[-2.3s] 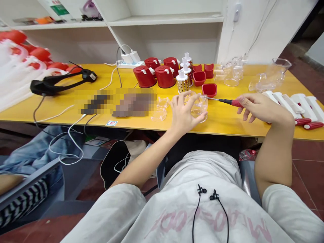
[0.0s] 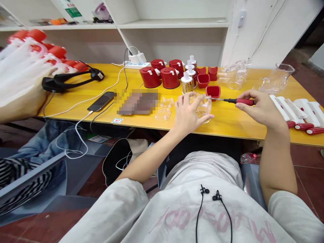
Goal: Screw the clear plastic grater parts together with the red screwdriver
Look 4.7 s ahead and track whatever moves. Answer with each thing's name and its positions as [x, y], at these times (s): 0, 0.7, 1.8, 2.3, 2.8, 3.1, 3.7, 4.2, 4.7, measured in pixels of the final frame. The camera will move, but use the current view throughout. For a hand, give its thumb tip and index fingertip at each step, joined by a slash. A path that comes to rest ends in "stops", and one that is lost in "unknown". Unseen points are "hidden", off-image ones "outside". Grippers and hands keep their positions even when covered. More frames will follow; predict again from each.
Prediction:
clear plastic grater body: [204, 109] [203, 109] [203, 109] [200, 111] [197, 110] [197, 113] [201, 111] [202, 112] [204, 111]
left hand: [215, 116]/[204, 97] [215, 114]/[204, 98] [211, 114]/[204, 98] [199, 109]/[202, 98] [195, 103]/[199, 97] [195, 105]/[199, 98] [198, 105]/[201, 97] [205, 110]/[203, 99] [218, 118]/[207, 98]
right hand: [234, 104]/[239, 104] [235, 103]/[239, 100] [234, 94]/[242, 92] [228, 102]/[237, 95] [230, 108]/[237, 100] [228, 115]/[237, 103] [228, 108]/[239, 98] [229, 105]/[240, 99] [230, 108]/[233, 103]

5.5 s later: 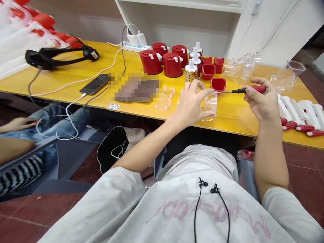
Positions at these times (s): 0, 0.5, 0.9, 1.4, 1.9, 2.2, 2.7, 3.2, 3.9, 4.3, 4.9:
left hand: [214, 118]/[213, 91] [206, 116]/[212, 90] stops
right hand: [243, 89]/[252, 82] [248, 82]/[249, 86] [242, 87]/[249, 82] [245, 82]/[247, 85] [242, 83]/[249, 83] [243, 82]/[249, 85] [244, 83]/[250, 83] [244, 83]/[249, 83] [243, 83]/[250, 81] [243, 82]/[251, 80] [242, 86]/[251, 79]

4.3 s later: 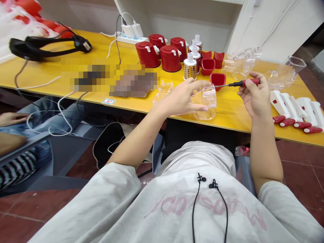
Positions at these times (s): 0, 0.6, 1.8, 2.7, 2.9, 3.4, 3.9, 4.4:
red-handled screwdriver: [237, 84] [237, 84] [236, 85] [238, 85] [238, 84] [238, 84] [242, 83] [250, 80]
left hand: [205, 110]/[211, 85] [205, 110]/[211, 85] [207, 112]/[211, 87] [205, 111]/[211, 87] [205, 111]/[211, 87] [206, 111]/[211, 87] [205, 112]/[211, 87] [214, 112]/[216, 77]
right hand: [244, 78]/[251, 76] [242, 82]/[252, 75] [245, 80]/[249, 77] [243, 81]/[254, 73] [243, 85]/[256, 73] [242, 87]/[256, 70] [249, 87]/[264, 72] [254, 87]/[273, 67]

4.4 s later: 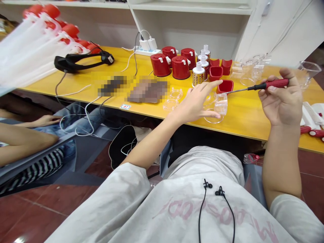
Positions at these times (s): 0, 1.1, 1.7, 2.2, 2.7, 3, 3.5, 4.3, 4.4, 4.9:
red-handled screwdriver: [258, 86] [275, 82] [276, 86] [263, 91] [260, 91] [253, 93] [253, 96] [258, 99] stops
left hand: [221, 117]/[224, 84] [223, 83]/[222, 85] [225, 90]/[224, 77] [214, 112]/[217, 91] [215, 112]/[216, 93] [215, 113]/[216, 94] [215, 113]/[216, 94] [217, 114]/[218, 92] stops
right hand: [263, 93]/[283, 73] [279, 91]/[306, 71] [279, 89]/[300, 75] [267, 93]/[283, 78] [265, 92]/[278, 79] [259, 93]/[269, 81] [260, 95]/[263, 89] [260, 104]/[262, 95] [259, 103]/[261, 96] [263, 92]/[261, 98]

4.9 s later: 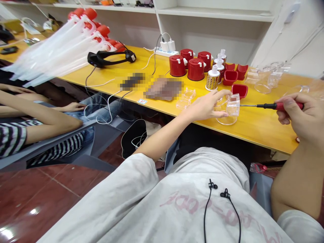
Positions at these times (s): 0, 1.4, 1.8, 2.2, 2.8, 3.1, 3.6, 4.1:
right hand: [281, 99]/[277, 105] [280, 99]/[281, 100] [274, 110]/[285, 101] [285, 98]/[282, 99] [284, 99]/[284, 98] [278, 110]/[286, 96] [276, 108]/[288, 96] [273, 104]/[284, 99]

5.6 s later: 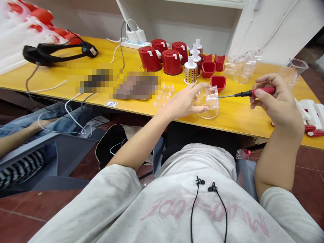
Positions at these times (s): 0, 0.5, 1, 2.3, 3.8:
red-handled screwdriver: [248, 94] [247, 94] [248, 93] [247, 102] [245, 102]
right hand: [250, 89]/[256, 84] [249, 96]/[259, 87] [252, 88]/[258, 83] [243, 98]/[253, 111] [244, 108]/[245, 102]

